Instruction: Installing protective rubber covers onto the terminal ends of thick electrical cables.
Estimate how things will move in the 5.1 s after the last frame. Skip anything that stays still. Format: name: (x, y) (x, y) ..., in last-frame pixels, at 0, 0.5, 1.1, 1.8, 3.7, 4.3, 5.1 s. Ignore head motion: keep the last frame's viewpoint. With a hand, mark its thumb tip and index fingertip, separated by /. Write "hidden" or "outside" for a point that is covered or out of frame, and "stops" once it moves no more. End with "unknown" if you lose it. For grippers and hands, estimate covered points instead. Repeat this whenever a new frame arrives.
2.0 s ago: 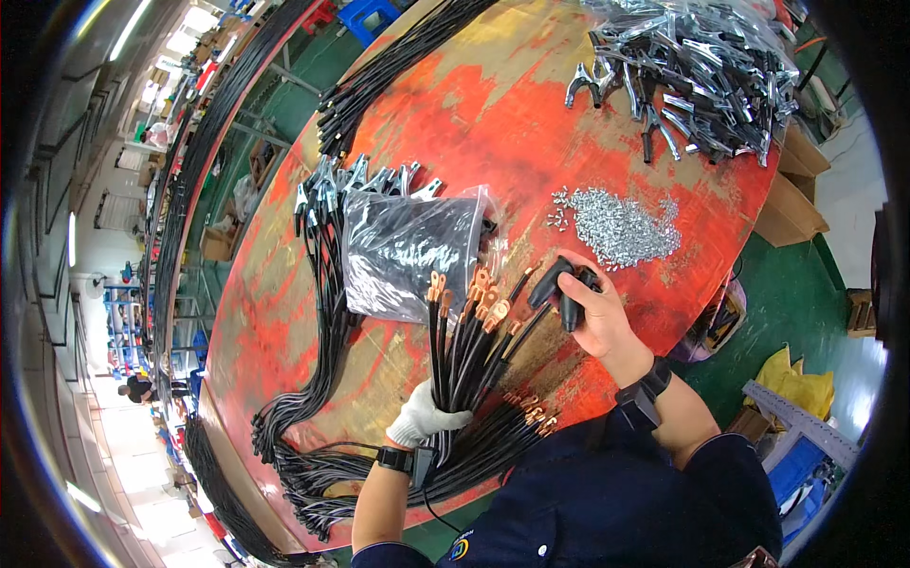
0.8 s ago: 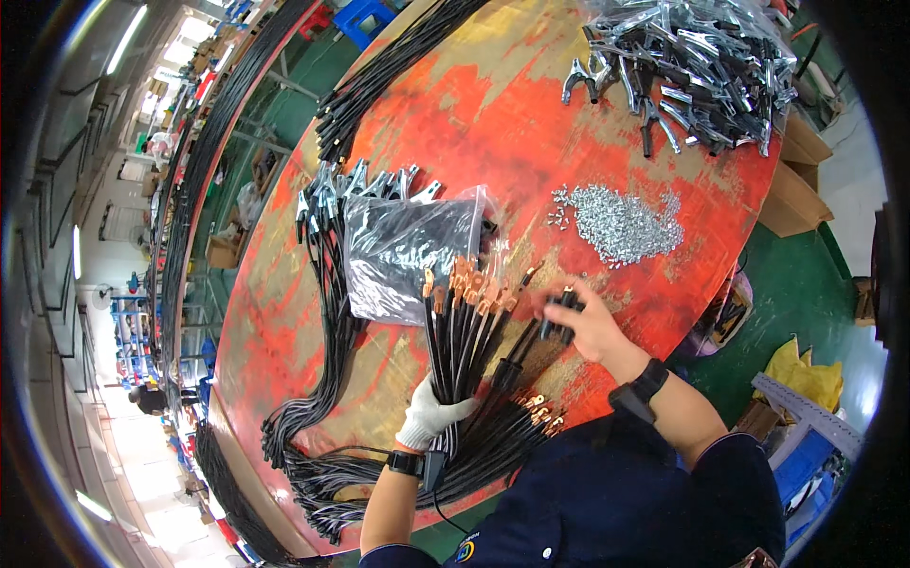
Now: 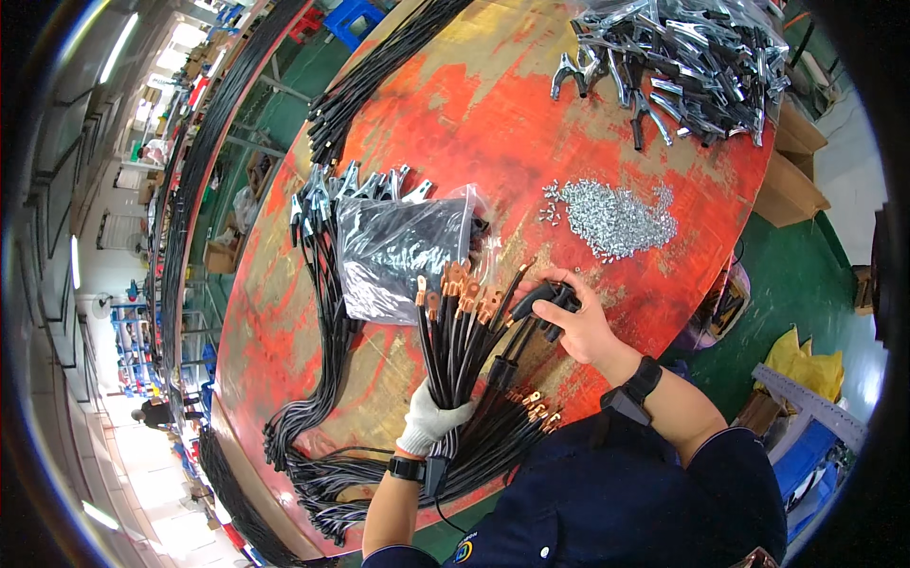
handful of black rubber covers: (550, 302) (553, 309) (546, 303) (511, 373) hidden hidden (550, 271)
right hand: (537, 306)/(538, 276) (533, 327)/(536, 300) (521, 310)/(531, 283) (513, 392)/(517, 368) (516, 356)/(510, 351) (530, 335)/(517, 320) (561, 270)/(553, 249)

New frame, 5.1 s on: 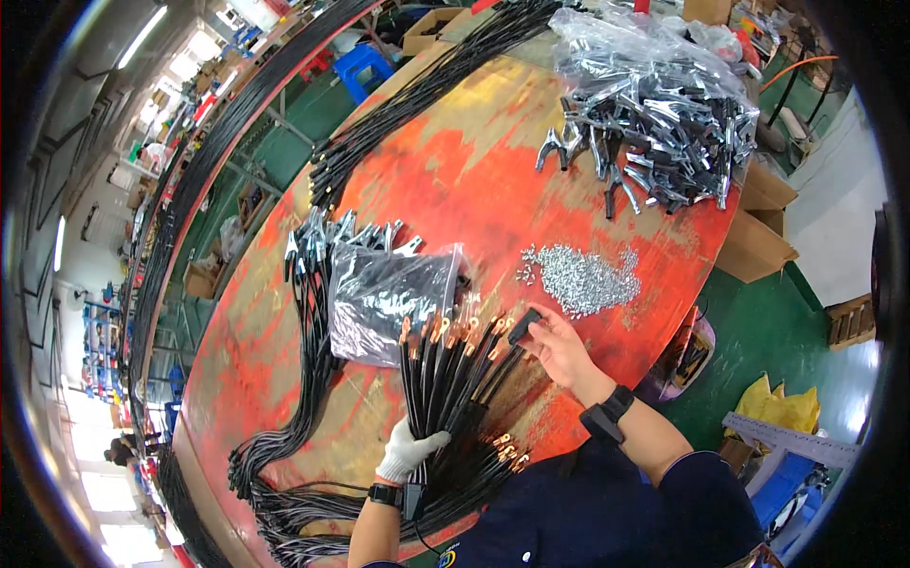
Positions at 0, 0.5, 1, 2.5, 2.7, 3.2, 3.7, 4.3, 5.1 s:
bundle of black cables with copper lugs: (438, 386) (439, 391) (435, 388) (416, 385) (416, 385) (414, 384) (415, 381) (490, 379) (490, 380)
handful of black rubber covers: (525, 325) (519, 329) (490, 382) hidden hidden hidden hidden hidden hidden
left hand: (446, 436)/(438, 416) (448, 439)/(439, 417) (448, 435)/(440, 416) (435, 434)/(425, 421) (436, 435)/(424, 420) (435, 435)/(424, 420) (436, 431)/(426, 416) (483, 417)/(469, 402) (482, 420)/(467, 404)
right hand: (534, 324)/(528, 306) (528, 328)/(521, 312) (487, 394)/(485, 370) (491, 396)/(488, 384) (503, 403)/(499, 389) (485, 394)/(490, 388) (480, 391)/(481, 376) (492, 300)/(480, 286) (458, 289)/(453, 282)

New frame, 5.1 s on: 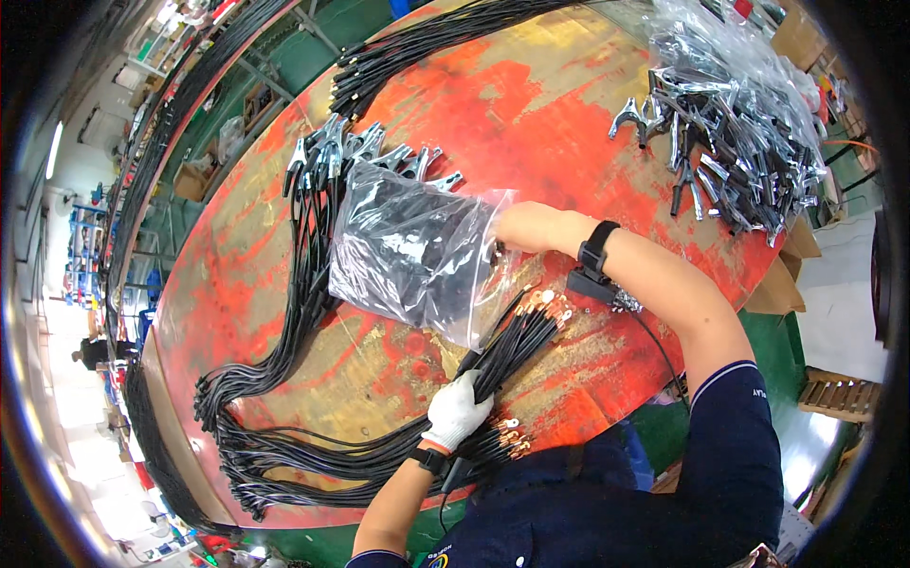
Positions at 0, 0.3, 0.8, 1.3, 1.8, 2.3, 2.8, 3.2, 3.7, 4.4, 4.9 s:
bundle of black cables with copper lugs: (508, 352) (507, 350) (499, 355) (498, 356) (498, 357) (500, 357) (501, 358) (503, 357) (504, 357) (464, 365) (462, 378)
clear plastic bag of rubber covers: (419, 253) (423, 251) (422, 247) (420, 253) (423, 252) (420, 253) (419, 255) (420, 254) (421, 253) (438, 253) (438, 253)
handful of black rubber covers: hidden hidden hidden hidden hidden hidden hidden hidden hidden (616, 330) (599, 340)
left hand: (491, 395)/(476, 373) (491, 394)/(475, 372) (487, 395)/(471, 374) (488, 396)/(471, 378) (488, 395)/(473, 376) (492, 395)/(477, 374) (491, 395)/(476, 373) (492, 394)/(477, 373) (492, 395)/(478, 374) (463, 411)/(454, 384) (458, 428)/(446, 400)
right hand: (495, 243)/(489, 233) (495, 250)/(495, 247) (454, 253)/(452, 240) (479, 268)/(470, 259) (482, 275)/(471, 268) (471, 289)/(464, 278) (483, 281)/(473, 262) (474, 280)/(460, 259) (464, 286)/(454, 274) (615, 314)/(609, 293) (609, 316)/(602, 304)

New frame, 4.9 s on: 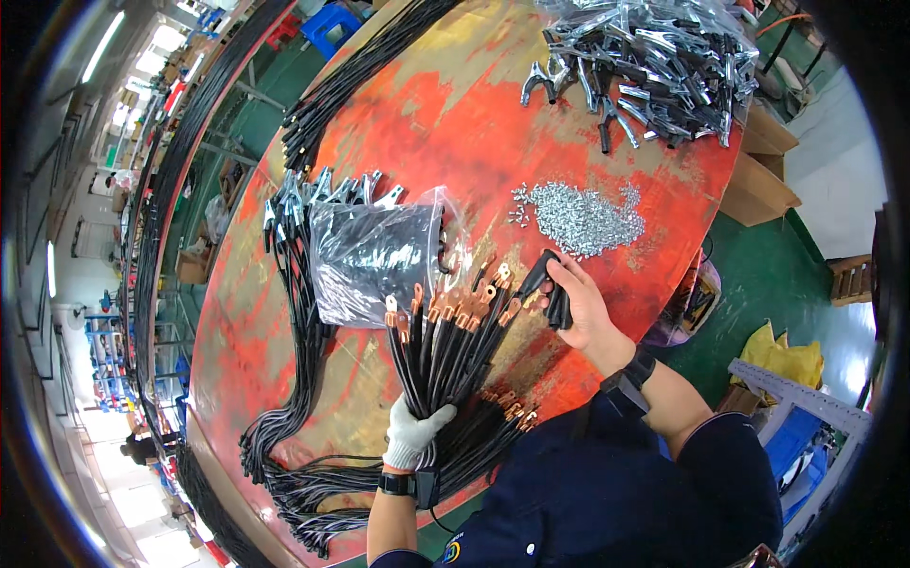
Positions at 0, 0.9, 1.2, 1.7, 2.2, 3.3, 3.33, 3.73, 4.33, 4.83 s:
bundle of black cables with copper lugs: (445, 362) (429, 345) (426, 352) (423, 354) (429, 352) (429, 360) (429, 358) (426, 343) (422, 349) (424, 350)
handful of black rubber covers: (550, 290) (491, 374) (530, 296) (536, 289) (474, 361) (507, 272) (503, 276) (467, 346) (504, 274) (522, 269)
left hand: (452, 408)/(438, 387) (446, 390)/(432, 376) (441, 396)/(429, 381) (440, 396)/(427, 382) (445, 395)/(433, 384) (443, 404)/(432, 388) (444, 404)/(432, 388) (444, 388)/(434, 375) stops
right hand: (550, 264)/(544, 255) (488, 388)/(484, 365) (512, 276)/(506, 267) (533, 264)/(526, 255) (471, 381)/(466, 358) (495, 262)/(504, 229) (492, 268)/(500, 231) (456, 364)/(452, 337) (507, 261)/(495, 261) (523, 251)/(514, 238)

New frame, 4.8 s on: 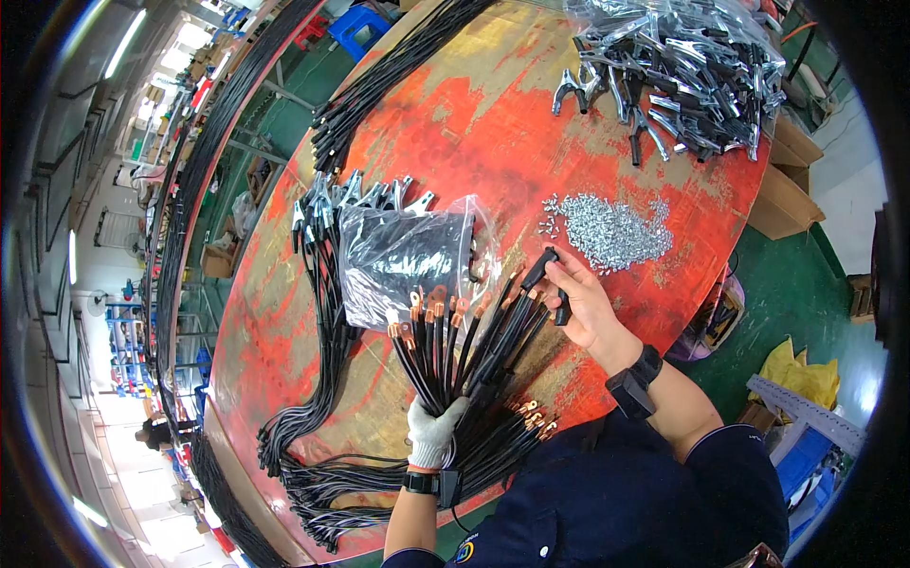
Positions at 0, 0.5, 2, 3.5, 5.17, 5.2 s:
bundle of black cables with copper lugs: (449, 358) (450, 360) (459, 361) (518, 351) stops
handful of black rubber covers: (550, 283) (531, 298) hidden hidden hidden hidden
left hand: (463, 400)/(451, 390) (467, 399)/(456, 389) (474, 403)/(465, 392) (513, 392)/(504, 377) stops
right hand: (551, 265)/(544, 251) (517, 301)/(519, 282) (497, 345)/(502, 327) (457, 290)/(444, 285) (463, 280)/(451, 276) (471, 286)/(460, 278)

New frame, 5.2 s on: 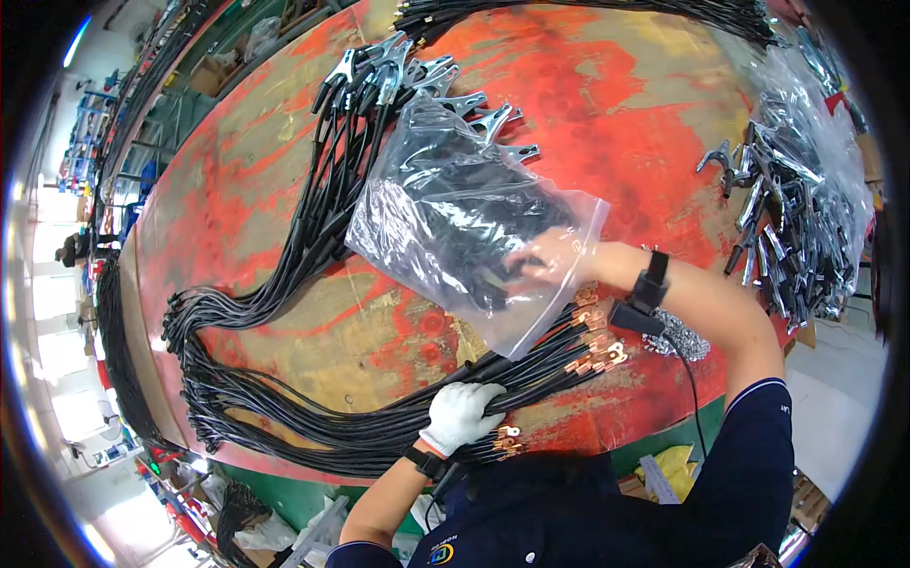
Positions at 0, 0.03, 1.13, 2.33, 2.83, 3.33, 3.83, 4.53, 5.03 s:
bundle of black cables with copper lugs: (526, 373) (525, 373) (523, 372) (574, 333) (548, 346) (523, 358) (497, 369) (482, 380) (474, 354)
clear plastic bag of rubber covers: (469, 224) (467, 224) (469, 223) (459, 194) stops
handful of black rubber covers: hidden hidden (580, 285) (647, 376) (644, 387) (645, 396) (646, 405) (645, 410) (509, 390)
left hand: (501, 412)/(501, 390) (500, 413)/(500, 390) (501, 410)/(499, 390) (505, 417)/(495, 383) (551, 407)/(544, 369) (564, 402)/(560, 362) (464, 416)/(456, 389) (463, 423)/(459, 408) (464, 404)/(458, 388)
right hand: (520, 271)/(504, 255) (519, 279)/(507, 259) (569, 301)/(539, 279) (629, 374)/(637, 344) (639, 381)/(641, 359) (635, 380)/(634, 365) (663, 387)/(660, 373) (656, 390)/(661, 372) (495, 405)/(506, 380)

